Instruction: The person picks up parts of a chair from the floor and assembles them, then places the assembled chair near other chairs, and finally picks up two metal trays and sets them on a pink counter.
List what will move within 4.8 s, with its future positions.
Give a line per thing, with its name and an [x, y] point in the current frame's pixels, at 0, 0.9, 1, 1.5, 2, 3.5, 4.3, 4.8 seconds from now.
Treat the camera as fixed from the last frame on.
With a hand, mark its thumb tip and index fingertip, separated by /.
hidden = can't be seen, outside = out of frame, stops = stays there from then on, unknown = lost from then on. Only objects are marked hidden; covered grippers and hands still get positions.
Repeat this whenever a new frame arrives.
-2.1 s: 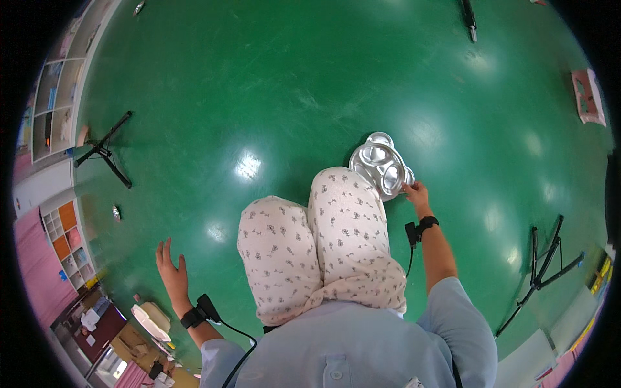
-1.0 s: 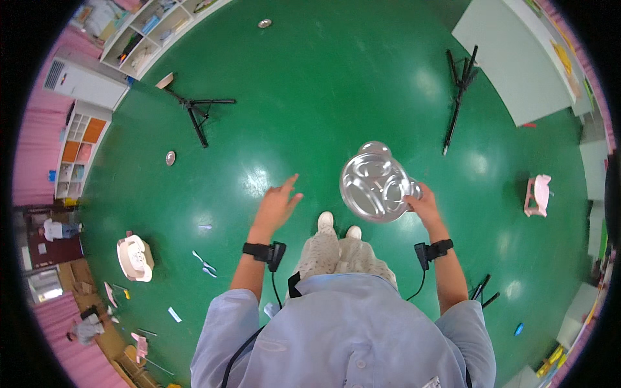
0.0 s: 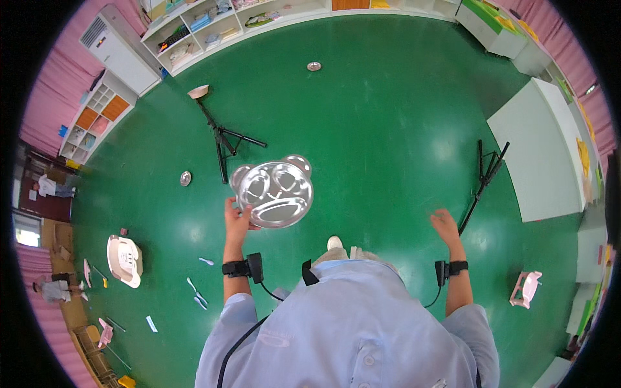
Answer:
bear-shaped divided metal tray: [275, 193] [211, 79] [212, 70] [219, 30] [230, 25] [350, 26] [320, 114] [296, 146]
round steel bowl: [313, 66] [313, 66] [313, 66] [313, 66] [313, 66] [249, 95] [207, 105] [191, 133]
left hand: [246, 204]/[235, 198] [193, 85]/[189, 88] [194, 76]/[191, 78] [205, 29]/[200, 31] [221, 22]/[219, 24] [344, 20]/[342, 21] [329, 103]/[328, 102] [306, 133]/[306, 133]
right hand: [435, 223]/[441, 218] [365, 80]/[369, 79] [354, 70]/[359, 70] [337, 68]/[340, 72] [318, 83]/[318, 89] [237, 102]/[232, 109] [208, 98]/[203, 101] [192, 126]/[191, 127]

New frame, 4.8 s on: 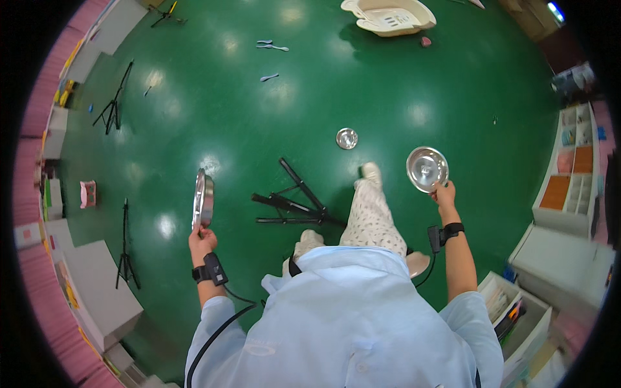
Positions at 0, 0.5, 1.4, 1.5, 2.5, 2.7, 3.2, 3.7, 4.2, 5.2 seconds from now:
bear-shaped divided metal tray: [203, 201] [230, 242] hidden hidden [201, 42] [211, 23] outside outside outside outside
round steel bowl: [427, 170] [399, 147] [363, 164] [364, 163] [424, 2] outside outside outside outside outside
left hand: [191, 223]/[193, 224] [224, 270]/[228, 267] [206, 301]/[202, 302] [204, 301]/[200, 301] [190, 58]/[192, 57] [198, 39]/[201, 37] outside outside outside outside
right hand: [432, 183]/[437, 182] [410, 148]/[413, 145] [366, 167]/[368, 168] [366, 166]/[368, 167] [431, 15]/[431, 17] outside outside outside outside outside

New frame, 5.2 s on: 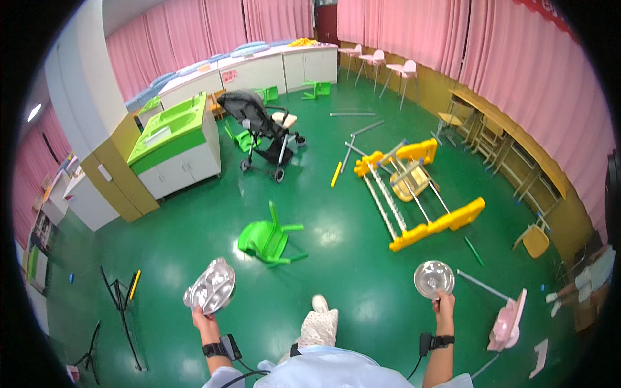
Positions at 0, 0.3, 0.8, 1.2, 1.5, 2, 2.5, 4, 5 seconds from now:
bear-shaped divided metal tray: [212, 287] [239, 207] [265, 141] [271, 105] [284, 86] [287, 74] [296, 64] [313, 42] [313, 47]
round steel bowl: [434, 279] [429, 226] [397, 152] [365, 109] [365, 105] [359, 83] [353, 71] [336, 46] [325, 48]
left hand: [196, 304]/[198, 303] [223, 219]/[224, 218] [252, 145]/[252, 145] [261, 104]/[260, 104] [275, 85]/[273, 85] [280, 72]/[280, 73] [291, 64]/[290, 64] [310, 41]/[309, 42] [310, 46]/[308, 46]
right hand: [439, 290]/[438, 292] [433, 233]/[433, 236] [400, 155]/[400, 157] [369, 111]/[368, 113] [367, 106]/[367, 108] [361, 83]/[361, 85] [355, 71]/[355, 72] [339, 45]/[339, 46] [327, 46]/[327, 46]

